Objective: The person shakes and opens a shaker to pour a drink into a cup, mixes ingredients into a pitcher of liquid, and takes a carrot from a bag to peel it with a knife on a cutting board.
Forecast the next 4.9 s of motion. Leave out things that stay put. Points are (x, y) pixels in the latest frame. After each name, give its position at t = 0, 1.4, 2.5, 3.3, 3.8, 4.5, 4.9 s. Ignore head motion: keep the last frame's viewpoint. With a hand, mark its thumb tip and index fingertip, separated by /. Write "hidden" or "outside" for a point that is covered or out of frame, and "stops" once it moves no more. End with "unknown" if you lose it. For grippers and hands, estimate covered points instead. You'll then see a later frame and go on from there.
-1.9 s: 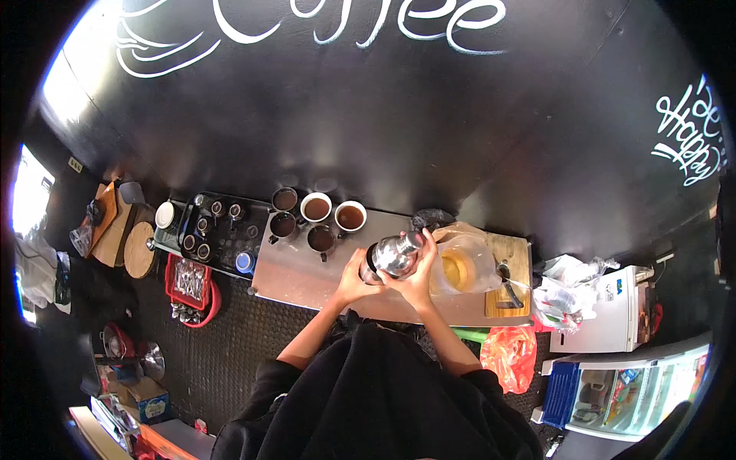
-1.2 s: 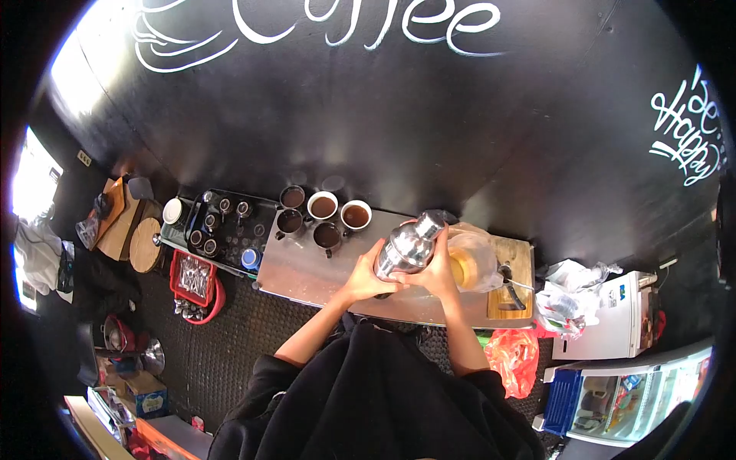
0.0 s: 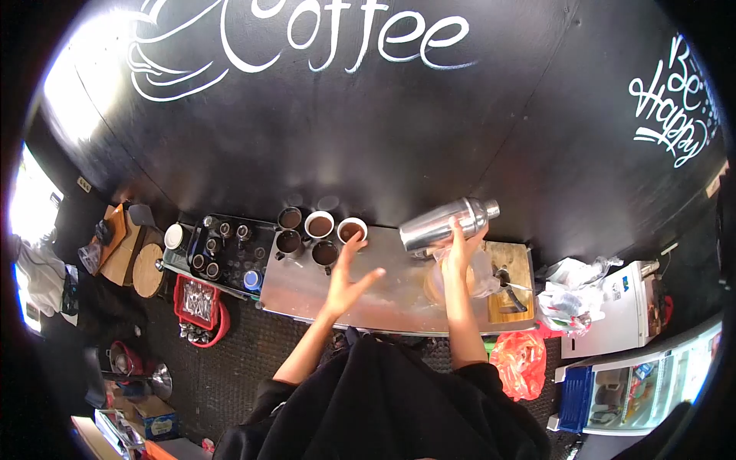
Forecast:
steel shaker body: (428, 231) (433, 233) (415, 233) (371, 237) (350, 268) (348, 256) (348, 249)
steel shaker lid: (474, 214) (483, 243) (438, 236) (419, 210) (385, 230) (388, 240) (371, 262)
left hand: (385, 277)/(356, 232) (363, 271)/(369, 261) (362, 266)/(366, 259) (314, 252)/(319, 241) (306, 252)/(317, 243) (324, 240)/(351, 236) (343, 227)/(352, 232)
right hand: (448, 222)/(478, 215) (411, 261)/(463, 223) (413, 249)/(424, 228) (393, 238)/(422, 213) (390, 239)/(402, 225) (350, 269)/(421, 223) (336, 284)/(366, 263)

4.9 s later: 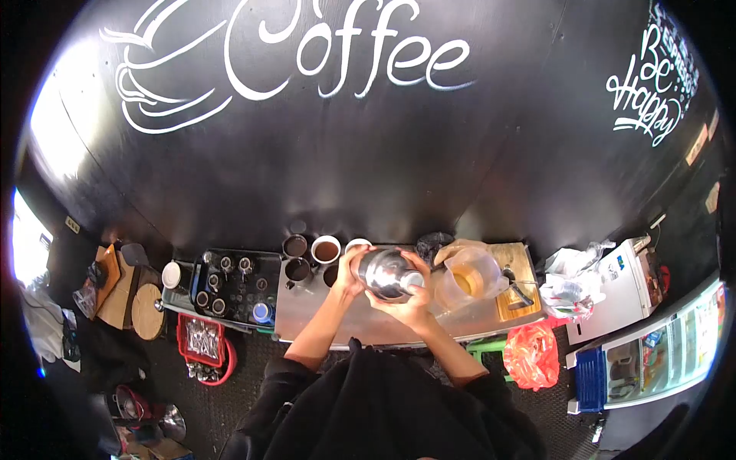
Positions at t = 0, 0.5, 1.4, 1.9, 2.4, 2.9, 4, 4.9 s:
steel shaker body: (375, 268) (390, 291) (379, 256) (407, 283) (385, 272) (386, 269) (377, 277) (390, 278)
steel shaker lid: (399, 277) (460, 328) (415, 245) (457, 323) (403, 281) (408, 268) (392, 277) (434, 311)
left hand: (363, 247)/(372, 251) (359, 251)/(381, 252) (365, 245)/(379, 245) (373, 246)/(388, 247) (364, 256)/(379, 251) (366, 256)/(376, 255) (360, 260)/(371, 259) (361, 247)/(375, 248)
right hand: (371, 303)/(404, 277) (387, 312)/(440, 260) (392, 263)/(463, 241) (387, 289)/(424, 258) (377, 292)/(420, 261) (377, 279)/(418, 248) (369, 291)/(408, 262) (377, 307)/(419, 259)

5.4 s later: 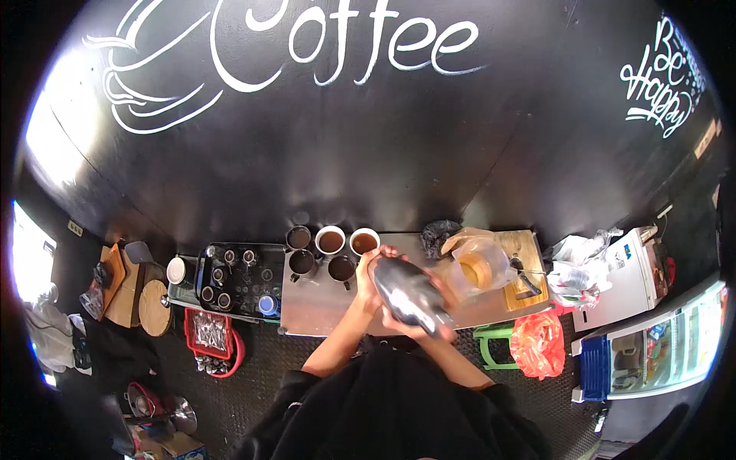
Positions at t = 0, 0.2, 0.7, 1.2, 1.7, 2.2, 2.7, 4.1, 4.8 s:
steel shaker body: (397, 284) (390, 284) (389, 303) (382, 273) (389, 281) (389, 276) (425, 264) (424, 254) (385, 250)
steel shaker lid: (425, 310) (406, 288) (434, 341) (397, 274) (404, 305) (419, 296) (465, 250) (485, 286) (411, 235)
left hand: (371, 256)/(384, 256) (370, 268)/(379, 265) (358, 263)/(367, 263) (366, 252)/(376, 253) (371, 250)/(378, 252) (370, 253)/(378, 252) (403, 249)/(419, 255) (391, 229)/(409, 229) (359, 248)/(377, 240)
right hand: (383, 302)/(432, 280) (380, 304)/(418, 276) (386, 325)/(430, 292) (379, 299)/(413, 273) (390, 317)/(409, 294) (385, 304)/(427, 269) (434, 269)/(498, 243) (412, 283)/(468, 247) (392, 265)/(437, 224)

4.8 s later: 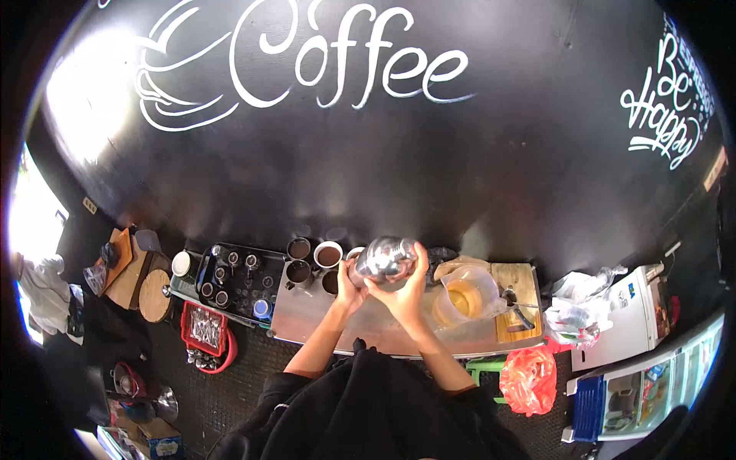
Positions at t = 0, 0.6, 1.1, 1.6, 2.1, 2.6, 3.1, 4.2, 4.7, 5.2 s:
steel shaker body: (370, 266) (412, 288) (404, 311) (409, 321) (418, 332) (410, 285) (417, 303) (409, 300) (387, 298) (380, 300)
steel shaker lid: (397, 254) (434, 247) (419, 283) (426, 287) (443, 299) (429, 257) (438, 270) (442, 261) (416, 273) (409, 286)
left hand: (348, 262)/(367, 257) (417, 309)/(419, 285) (416, 328)/(404, 298) (416, 339)/(413, 305) (410, 356)/(424, 307) (424, 306)/(406, 270) (422, 325)/(423, 281) (415, 324)/(411, 278) (396, 314)/(383, 283) (390, 313)/(370, 287)
right hand: (371, 279)/(418, 245) (416, 278)/(449, 217) (399, 302)/(419, 277) (414, 317)/(423, 267) (443, 339)/(433, 286) (411, 289)/(434, 243) (424, 302)/(431, 252) (442, 273)/(432, 255) (421, 269)/(414, 269) (417, 273)/(410, 283)

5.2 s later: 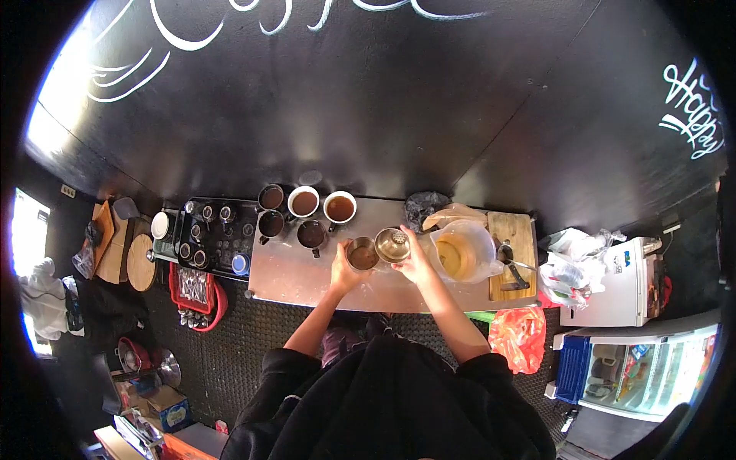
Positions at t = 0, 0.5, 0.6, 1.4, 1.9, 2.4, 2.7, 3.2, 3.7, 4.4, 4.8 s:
left hand: (372, 270)/(350, 241) (369, 281)/(345, 246) (366, 285)/(341, 250) (355, 294)/(345, 265) (313, 298)/(305, 271) (228, 302)/(220, 286) (218, 296)/(212, 285) (203, 276)/(200, 268) (199, 270)/(200, 254) (178, 254)/(175, 235) (181, 254)/(180, 241)
right hand: (403, 227)/(394, 236) (409, 230)/(394, 246) (406, 233)/(393, 247) (392, 245)/(402, 255) (382, 271)/(386, 277) (284, 288)/(287, 290) (275, 271)/(278, 272) (250, 251)/(251, 254) (233, 266)/(244, 252) (218, 227)/(221, 201) (209, 219)/(224, 202)

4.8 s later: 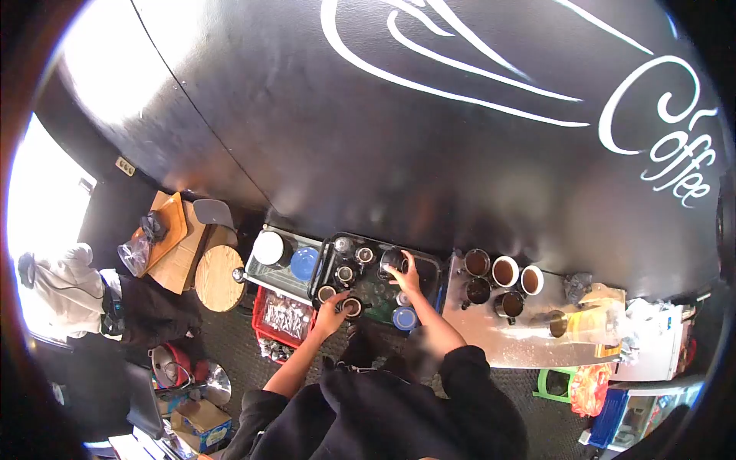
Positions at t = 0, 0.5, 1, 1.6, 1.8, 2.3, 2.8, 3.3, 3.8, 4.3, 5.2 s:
black mug with white inside: (393, 262) (448, 301) (497, 341) (509, 350) (517, 345) (529, 337) stops
left hand: (350, 308)/(348, 291) (418, 316)/(424, 318) (467, 354)/(470, 352) (489, 360)/(486, 357) (498, 359)/(495, 355) (510, 351)/(508, 348) (512, 342)/(508, 338) (508, 344)/(505, 337) (492, 347)/(491, 338) stops
right hand: (386, 269)/(403, 251) (433, 319)/(469, 284) (482, 361)/(517, 326) (547, 331)/(575, 323) (547, 329)/(570, 318) (562, 345)/(581, 323) (559, 345)/(576, 321) (557, 346)/(576, 321) (546, 351)/(564, 326) (540, 350)/(555, 324) (538, 350)/(549, 320)

